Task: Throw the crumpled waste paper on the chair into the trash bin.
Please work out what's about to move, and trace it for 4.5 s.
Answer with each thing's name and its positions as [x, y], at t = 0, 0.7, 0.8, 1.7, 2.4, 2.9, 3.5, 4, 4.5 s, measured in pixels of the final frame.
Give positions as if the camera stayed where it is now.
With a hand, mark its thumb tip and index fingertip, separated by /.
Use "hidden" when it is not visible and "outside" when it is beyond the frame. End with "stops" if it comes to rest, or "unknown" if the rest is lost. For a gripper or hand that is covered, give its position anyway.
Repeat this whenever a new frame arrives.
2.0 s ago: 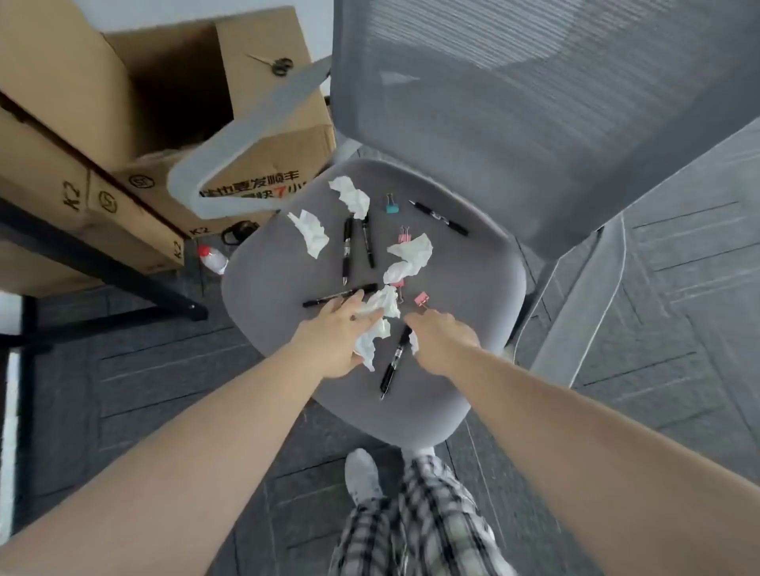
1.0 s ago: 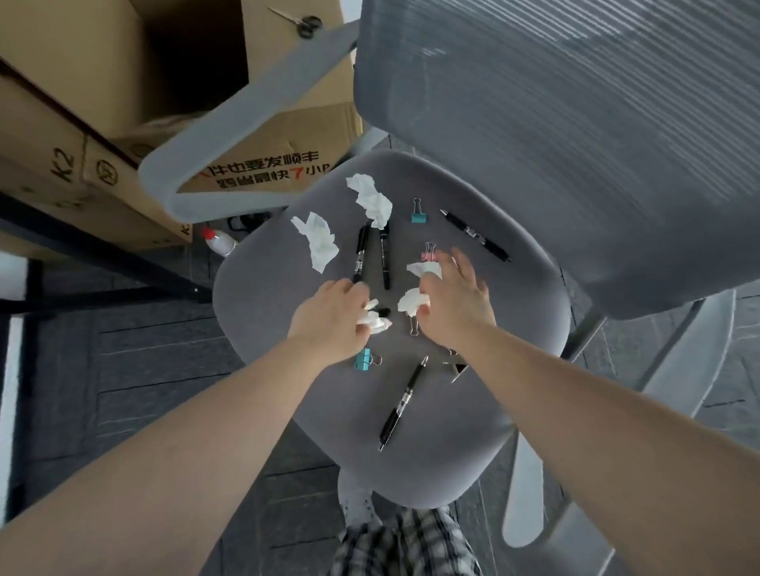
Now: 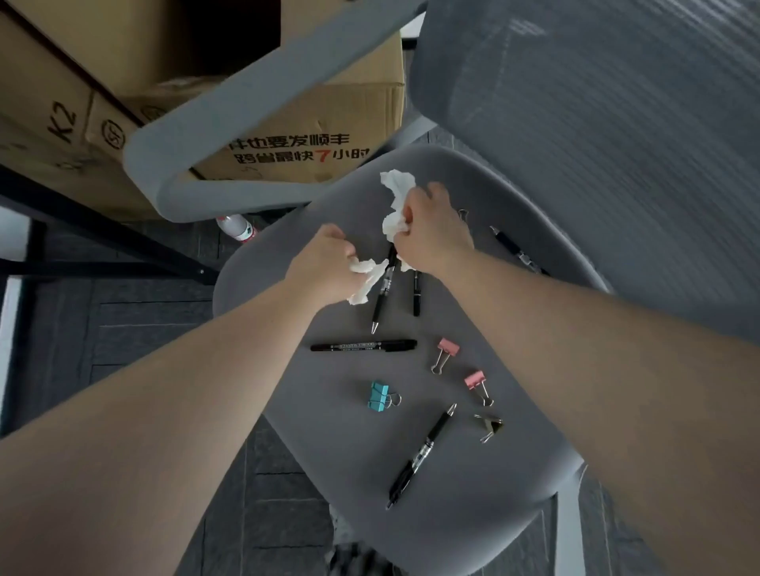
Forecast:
crumpled white tissue: [367, 278] [305, 313] [279, 343] outside outside outside outside hidden hidden
crumpled white tissue: [397, 200] [363, 234] [329, 263] outside outside outside outside outside hidden
crumpled white tissue: [405, 264] [374, 305] [352, 339] outside outside outside outside hidden hidden
left hand: [361, 265]/[353, 271] [289, 308]/[273, 314] [268, 338]/[245, 345] outside outside outside outside outside outside
right hand: [408, 230]/[410, 214] [386, 266]/[380, 255] [360, 293]/[353, 282] outside outside outside outside outside outside

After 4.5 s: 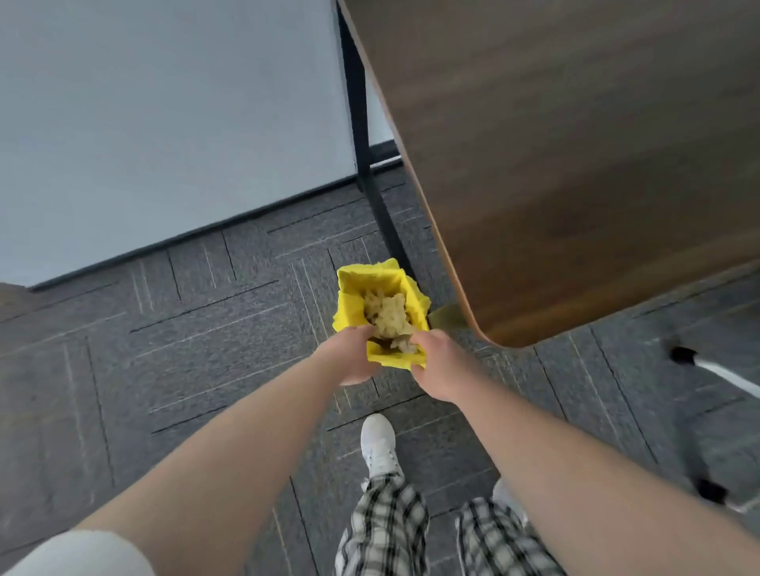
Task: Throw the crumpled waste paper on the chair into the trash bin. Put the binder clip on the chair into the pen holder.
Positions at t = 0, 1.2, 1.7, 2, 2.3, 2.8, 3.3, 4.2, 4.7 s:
left hand: [381, 363]/[374, 327] outside outside outside outside outside outside outside outside
right hand: [411, 363]/[412, 342] outside outside outside outside outside outside outside outside

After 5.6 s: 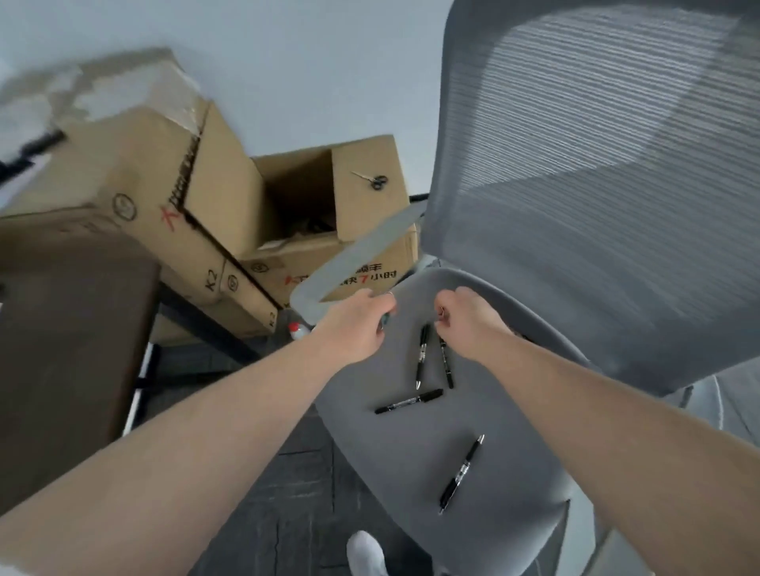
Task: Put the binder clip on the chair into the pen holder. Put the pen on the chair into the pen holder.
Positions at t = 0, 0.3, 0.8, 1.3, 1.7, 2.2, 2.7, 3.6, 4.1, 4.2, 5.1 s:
teal binder clip: [384, 319] [198, 370] outside outside hidden hidden hidden hidden hidden hidden hidden
pink binder clip: [442, 316] [289, 311] outside outside hidden hidden hidden hidden hidden hidden hidden
left hand: [378, 324]/[389, 314] [195, 373]/[210, 352] outside outside outside outside outside outside outside outside [380, 421]/[382, 394]
right hand: [442, 317]/[441, 317] [290, 311]/[290, 309] outside outside outside outside outside outside outside outside [457, 444]/[461, 434]

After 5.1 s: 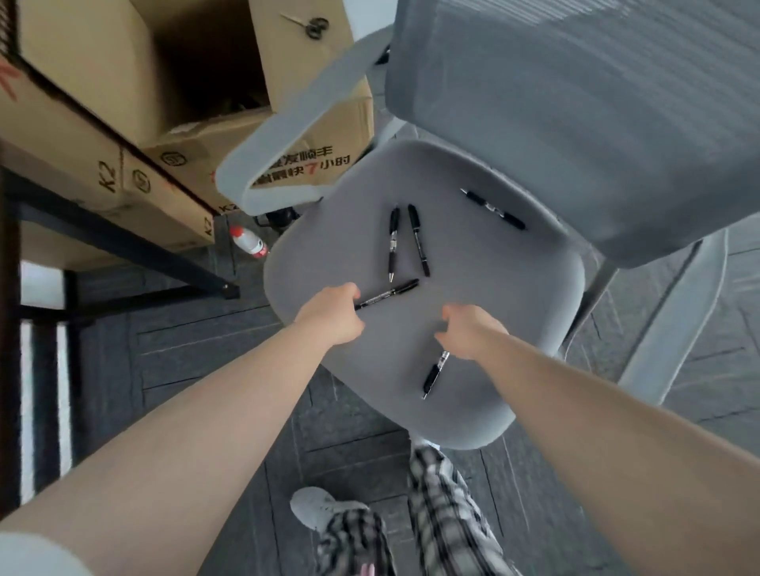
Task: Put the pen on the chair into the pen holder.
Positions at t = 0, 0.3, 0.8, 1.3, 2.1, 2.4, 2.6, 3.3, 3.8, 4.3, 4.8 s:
black click pen: [439, 366] [439, 366] [483, 330] [479, 235] hidden hidden hidden hidden hidden hidden hidden
black click pen: [493, 209] [493, 209] [493, 209] [493, 209] [472, 220] [470, 235] [447, 236] [112, 244] outside outside outside
black marker pen: [386, 293] [386, 293] [403, 292] [418, 285] hidden hidden hidden hidden hidden hidden hidden
black click pen: [393, 242] [393, 242] [393, 242] [393, 242] [401, 221] [397, 240] [370, 238] outside outside outside outside
black marker pen: [419, 240] [419, 240] [419, 240] [419, 240] [416, 223] [404, 235] [380, 233] outside outside outside outside
left hand: [357, 320]/[354, 291] [388, 314]/[379, 293] [386, 303]/[384, 288] [406, 283]/[404, 279] [417, 242]/[393, 231] [392, 257]/[388, 251] [369, 249]/[366, 252] [9, 281]/[19, 270] outside outside outside
right hand: [442, 333]/[444, 322] [449, 342]/[460, 333] [476, 295]/[478, 277] [486, 251]/[484, 231] [477, 239]/[483, 223] [482, 249]/[478, 238] [464, 253]/[454, 245] [106, 251]/[136, 262] outside outside outside

